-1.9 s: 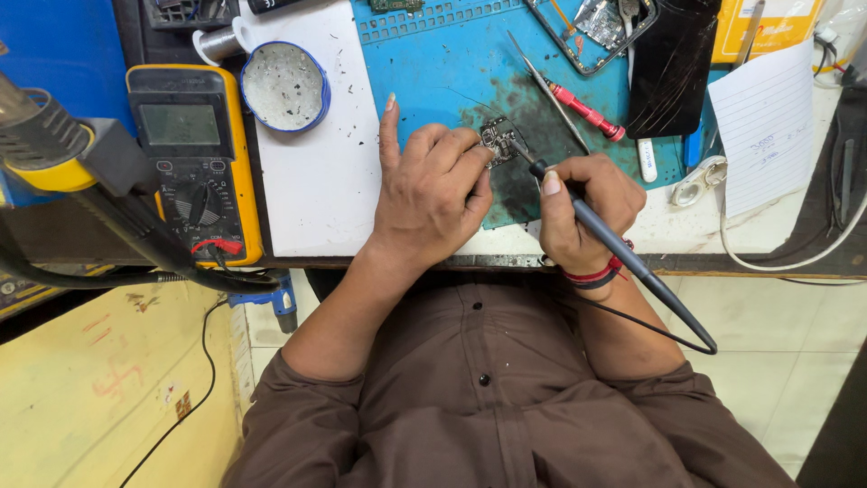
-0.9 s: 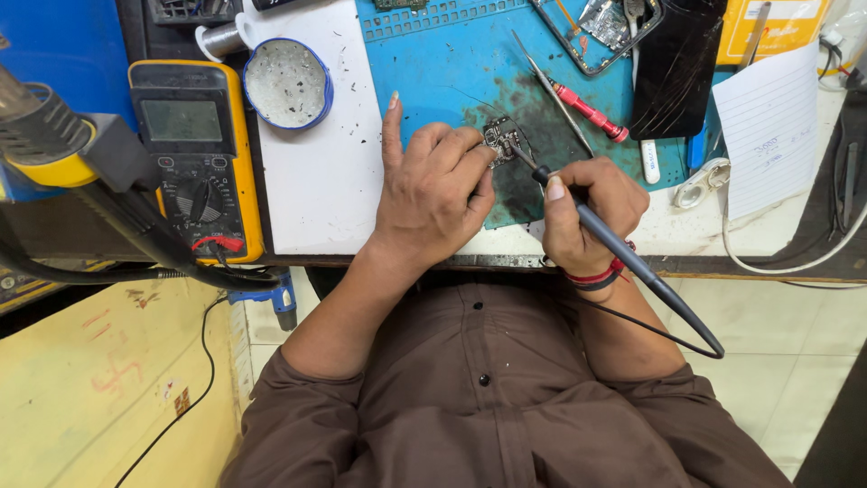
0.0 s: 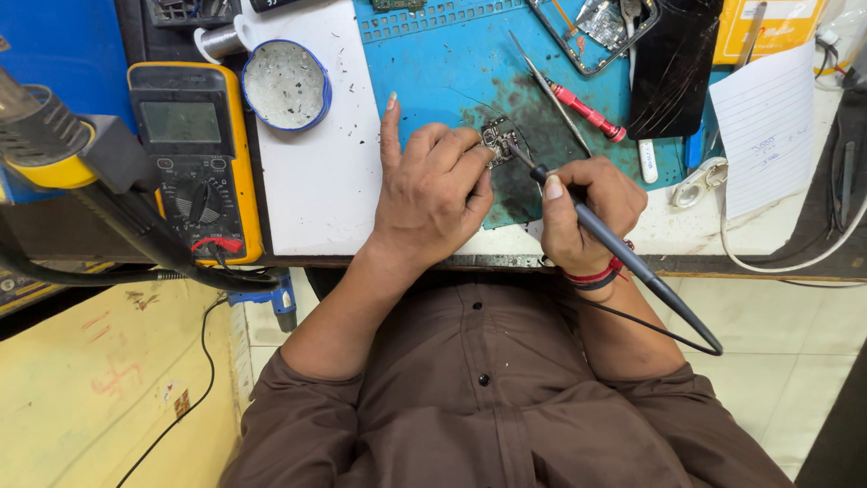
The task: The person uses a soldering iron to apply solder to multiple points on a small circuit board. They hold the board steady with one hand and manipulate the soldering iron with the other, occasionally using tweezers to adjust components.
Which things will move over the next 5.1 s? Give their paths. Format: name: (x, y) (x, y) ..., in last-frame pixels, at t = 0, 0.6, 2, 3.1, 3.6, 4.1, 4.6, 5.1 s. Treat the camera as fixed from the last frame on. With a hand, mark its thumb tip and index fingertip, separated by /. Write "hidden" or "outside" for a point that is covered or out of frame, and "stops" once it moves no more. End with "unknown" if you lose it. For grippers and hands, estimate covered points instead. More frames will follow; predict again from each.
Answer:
grey soldering iron: (608, 237) (606, 237) (622, 229) (617, 207) stops
left hand: (486, 173)/(489, 153) (486, 173)/(490, 154) (486, 174)/(489, 154) (497, 188)/(489, 98) (497, 189)/(492, 101) (493, 194)/(496, 106) stops
right hand: (553, 177)/(561, 183) (552, 175)/(560, 181) (575, 164)/(580, 159) (554, 156)/(559, 162) stops

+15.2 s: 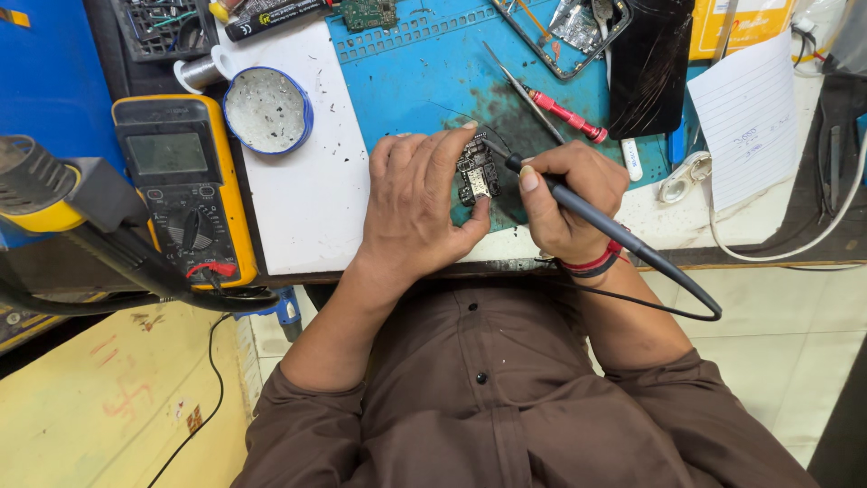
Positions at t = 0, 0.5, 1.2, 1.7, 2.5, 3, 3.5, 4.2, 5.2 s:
grey soldering iron: (599, 221) (596, 220) (595, 222) (596, 220) (599, 221) (604, 223) (604, 222) (601, 220) (580, 188)
right hand: (525, 166)/(533, 171) (523, 168)/(531, 171) (520, 171)/(529, 172) (522, 170)/(531, 172) (528, 167)/(536, 174) (532, 168)/(540, 174) (530, 166)/(538, 173) (529, 166)/(537, 173) (530, 152)/(556, 129)

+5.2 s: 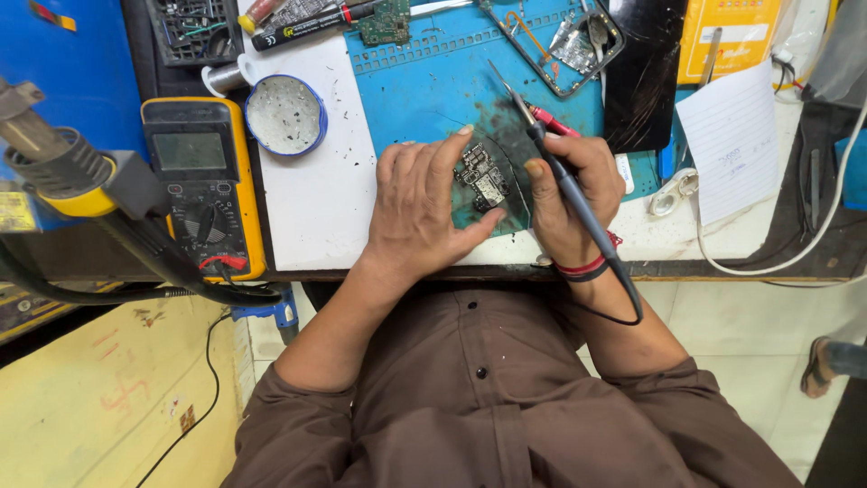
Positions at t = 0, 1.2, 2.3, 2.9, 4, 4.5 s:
grey soldering iron: (574, 197) (588, 216) (589, 215) (589, 216) (589, 210) (595, 199)
left hand: (493, 212)/(464, 131) (483, 207)/(468, 171) (482, 205)/(468, 171) (483, 205)/(468, 171) (485, 207)/(465, 164) (464, 202)/(475, 133)
right hand: (529, 162)/(553, 142) (521, 172)/(528, 173) (523, 173)/(529, 175) (523, 172)/(528, 176) (536, 164)/(546, 154) (558, 162)/(568, 144)

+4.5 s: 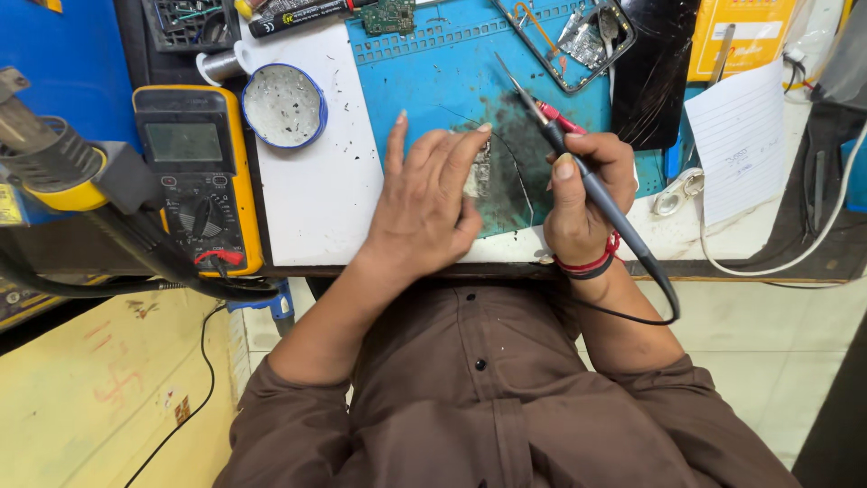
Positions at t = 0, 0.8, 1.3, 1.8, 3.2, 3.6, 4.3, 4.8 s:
grey soldering iron: (601, 198) (571, 245) (565, 243) (565, 241) (564, 242) (564, 241) (560, 238) (567, 244)
small black circuit board: (477, 165) (457, 151) stops
left hand: (467, 199)/(481, 128) (457, 186)/(459, 157) (459, 184)/(459, 159) (460, 184)/(460, 160) (459, 182)/(460, 162) (458, 182)/(459, 162) (457, 183)/(460, 158) (462, 184)/(463, 164)
right hand: (565, 160)/(575, 141) (517, 201)/(531, 197) stops

